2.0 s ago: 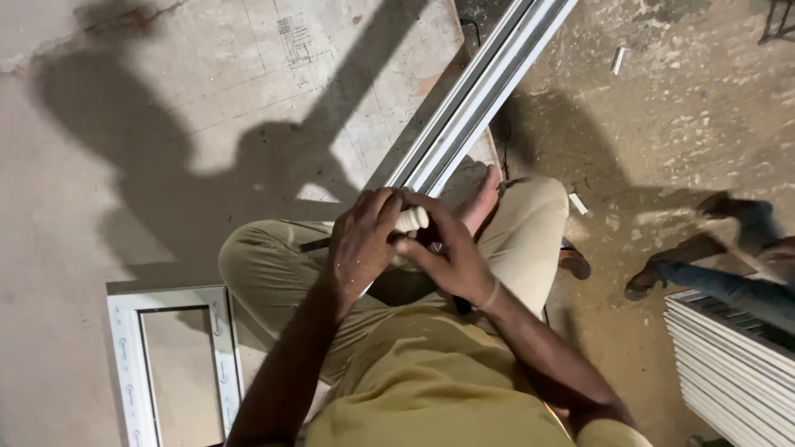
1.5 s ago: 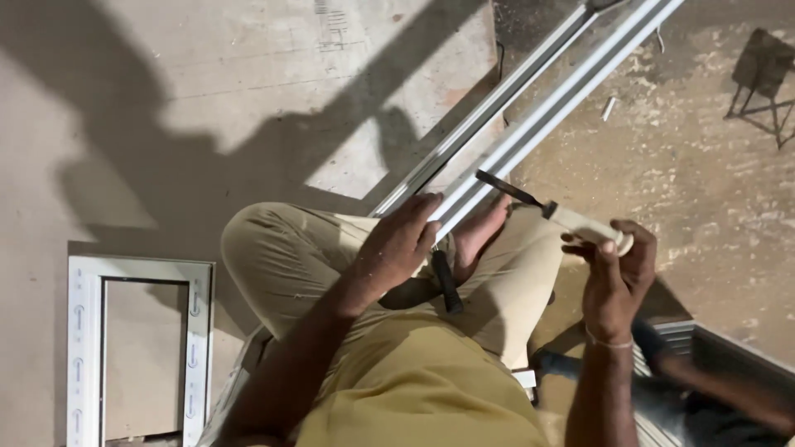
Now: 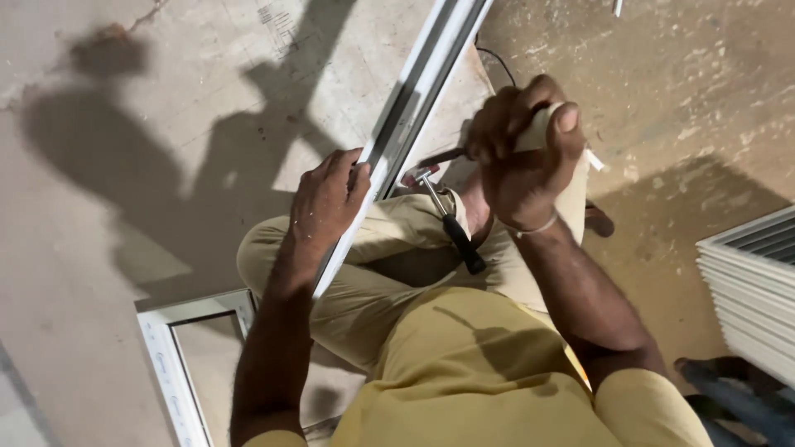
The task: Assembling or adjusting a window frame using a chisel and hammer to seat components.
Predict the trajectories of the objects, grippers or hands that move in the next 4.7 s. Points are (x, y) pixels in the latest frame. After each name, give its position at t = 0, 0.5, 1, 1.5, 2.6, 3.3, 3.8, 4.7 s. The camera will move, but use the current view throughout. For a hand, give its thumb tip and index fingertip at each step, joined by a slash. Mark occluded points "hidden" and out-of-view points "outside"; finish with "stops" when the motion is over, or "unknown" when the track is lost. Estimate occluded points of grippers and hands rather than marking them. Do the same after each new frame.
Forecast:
chisel with cream handle: (497, 142) (453, 118) (411, 79) (403, 77) (394, 89) (377, 76) (372, 81) (396, 91)
long white window frame: (400, 118) (404, 138) (394, 146) (393, 146) (393, 140) (386, 148) (383, 153) (389, 154)
left hand: (366, 169)/(359, 152) (363, 170)/(358, 152) (363, 165)/(358, 148) (357, 162)/(353, 148) (347, 160)/(349, 143) (354, 164)/(349, 149) (350, 164)/(345, 149) (360, 161)/(357, 147)
right hand: (562, 113)/(515, 120) (512, 81)/(448, 97) (412, 12)/(395, 56) outside/(385, 40) (398, 20)/(377, 81) (393, 27)/(351, 84) (384, 30)/(349, 88) (415, 24)/(384, 72)

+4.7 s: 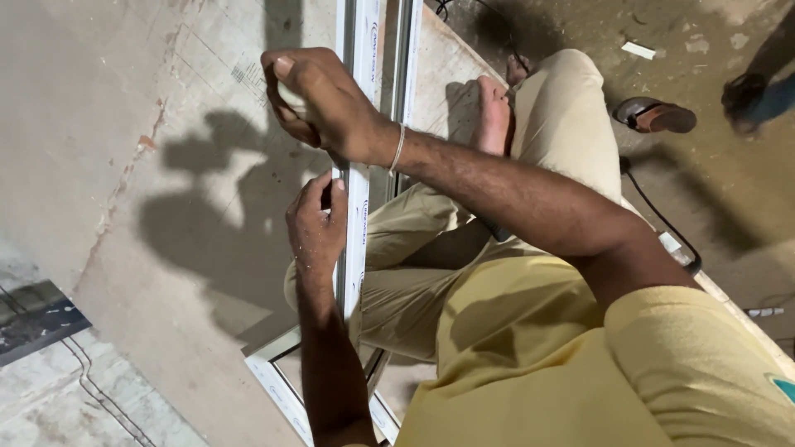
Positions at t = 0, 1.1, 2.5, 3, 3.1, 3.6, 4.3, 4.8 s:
chisel with cream handle: (311, 122) (323, 149) (353, 141) (339, 147) (340, 147) (347, 160) (371, 152) (370, 160)
red-faced mallet with black grip: (492, 227) (492, 227) (492, 227) (492, 227) (492, 227) (492, 227) (492, 227) (460, 189)
long white window frame: (356, 168) (356, 163) (363, 180) (363, 187) (364, 187) (365, 176) (344, 122) (313, 135)
left hand: (339, 183)/(334, 170) (335, 190)/(329, 179) (348, 198)/(339, 184) (348, 201)/(338, 188) (349, 201)/(339, 188) (348, 201)/(339, 188) (401, 144)/(383, 134) (401, 160)/(383, 151)
right hand: (287, 61)/(298, 108) (320, 123)/(319, 155) (354, 163)/(344, 134) (347, 173)/(333, 142) (347, 173)/(335, 143) (348, 185)/(348, 164) (405, 189)/(396, 163) (481, 208)/(476, 182)

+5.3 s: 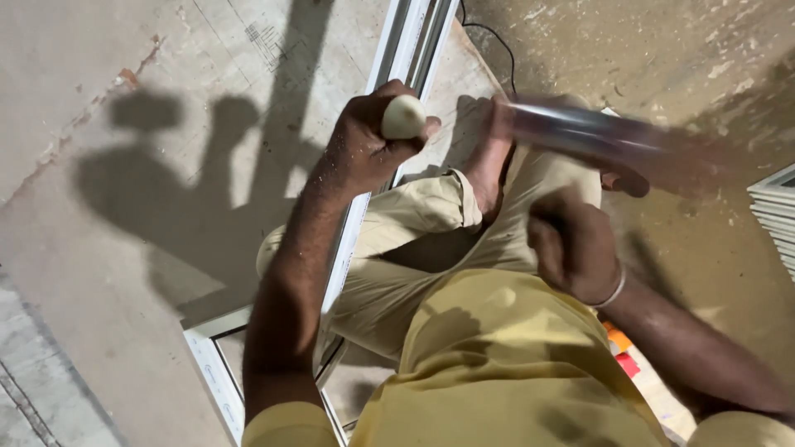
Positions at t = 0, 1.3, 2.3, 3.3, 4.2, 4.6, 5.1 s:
chisel with cream handle: (400, 124) (384, 117) (393, 116) (369, 101) (368, 104) (367, 103) (352, 104)
red-faced mallet with black grip: (569, 199) (488, 149) outside (480, 130) (747, 48) (721, 65) (463, 126)
left hand: (429, 133)/(418, 120) (419, 128)/(405, 119) (416, 133)/(409, 107) (403, 112)/(394, 104) (401, 110)/(388, 105) (397, 108)/(384, 106) (383, 110)/(377, 102)
right hand: (580, 224)/(624, 161) (527, 220)/(520, 181) (533, 194)/(533, 175) (522, 208)/(498, 141) (636, 138)/(613, 118) (596, 153)/(585, 152) (506, 192)/(475, 119)

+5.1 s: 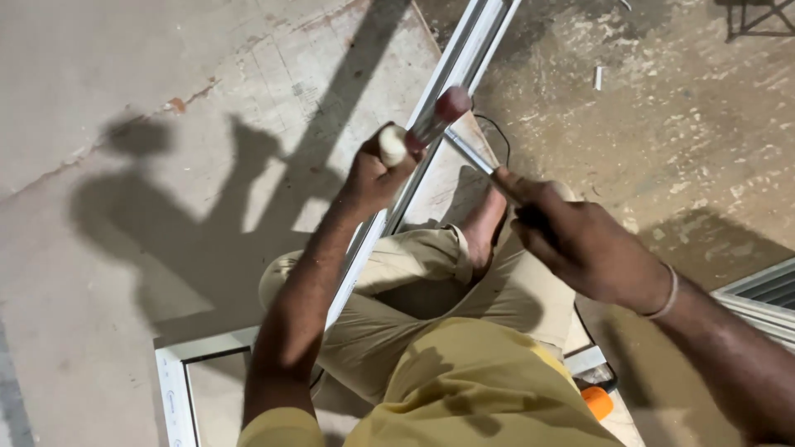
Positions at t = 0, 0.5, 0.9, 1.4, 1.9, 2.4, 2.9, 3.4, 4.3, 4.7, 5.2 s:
chisel with cream handle: (393, 149) (338, 175) (493, 249) (476, 155) (443, 130) (428, 104) (439, 103) (429, 110) stops
red-faced mallet with black grip: (494, 174) (481, 318) (488, 310) stops
long white window frame: (421, 124) (421, 124) (421, 124) (420, 139) (409, 154) (410, 159) stops
left hand: (417, 159)/(414, 151) (362, 171)/(356, 164) (509, 275)/(508, 236) (403, 188)/(384, 155) (396, 190)/(388, 148) (398, 186)/(387, 146) (393, 191)/(385, 142) (395, 189)/(384, 147) (397, 190)/(387, 144) stops
right hand: (521, 233)/(504, 171) (485, 335)/(490, 321) (457, 262)/(462, 230) (456, 170)/(470, 139) (433, 151)/(431, 125) (421, 123)/(422, 98) (430, 123)/(431, 96) (420, 131)/(421, 105) (422, 123)/(425, 98) (420, 130)/(424, 105) (420, 134)/(426, 109)

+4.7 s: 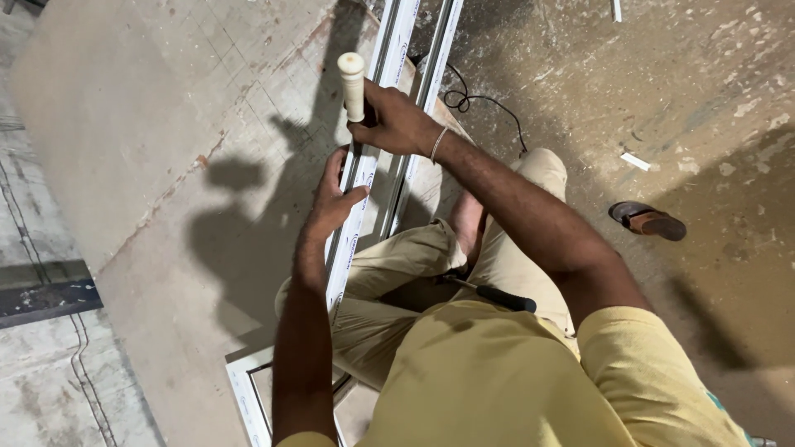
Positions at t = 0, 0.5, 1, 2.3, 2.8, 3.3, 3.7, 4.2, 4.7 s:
chisel with cream handle: (355, 109) (355, 111) (359, 113) (335, 129) (377, 101) (384, 96) (393, 103) (379, 91) (367, 95)
red-faced mallet with black grip: (481, 291) (481, 291) (481, 291) (481, 291) (505, 266) (532, 238) (486, 158) (500, 121) (451, 135)
long white window frame: (361, 164) (362, 162) (361, 166) (351, 149) stops
left hand: (365, 190)/(349, 151) (365, 188)/(351, 148) (366, 186)/(347, 149) (367, 118)/(353, 129) (410, 101)/(394, 114) (414, 94)/(398, 109) (421, 102)/(412, 106) (409, 92)/(396, 102) (397, 94)/(386, 102)
right hand: (353, 132)/(353, 106) (354, 136)/(354, 110) (351, 134)/(357, 108) (361, 207)/(372, 176) (476, 288)/(473, 283) (525, 262)/(521, 241) (490, 179)/(495, 121) (500, 169)/(496, 118) (455, 182)/(450, 121)

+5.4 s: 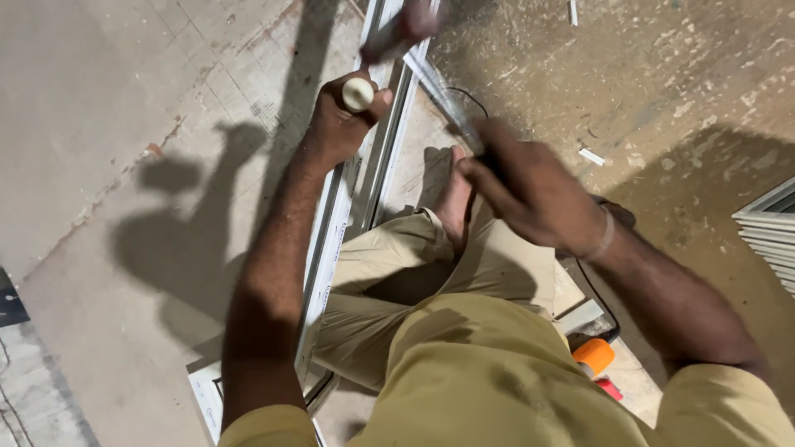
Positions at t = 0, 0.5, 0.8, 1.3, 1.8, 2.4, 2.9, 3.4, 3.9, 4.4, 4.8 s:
chisel with cream handle: (358, 98) (360, 99) (357, 88) (358, 93) (371, 86) (376, 77) (376, 75) (365, 79) (375, 73) stops
red-faced mallet with black grip: (457, 122) (556, 68) (436, 143) (472, 95) outside (458, 99) (442, 127) (460, 89) outside outside outside
left hand: (386, 95)/(375, 109) (389, 94)/(377, 105) (382, 86)/(375, 89) (386, 94)/(380, 97) (399, 85)/(385, 94) (403, 75)/(392, 83) (399, 79)/(396, 81) (393, 77)/(392, 83) (404, 72)/(396, 78) stops
right hand: (470, 175)/(465, 159) (522, 137)/(515, 127) (447, 164)/(460, 159) (490, 133)/(489, 137) (523, 85)/(519, 97) (476, 141)/(478, 122) (463, 159)/(475, 144) (492, 108)/(508, 110) (515, 49)/(516, 70) outside/(575, 14) outside/(545, 12)

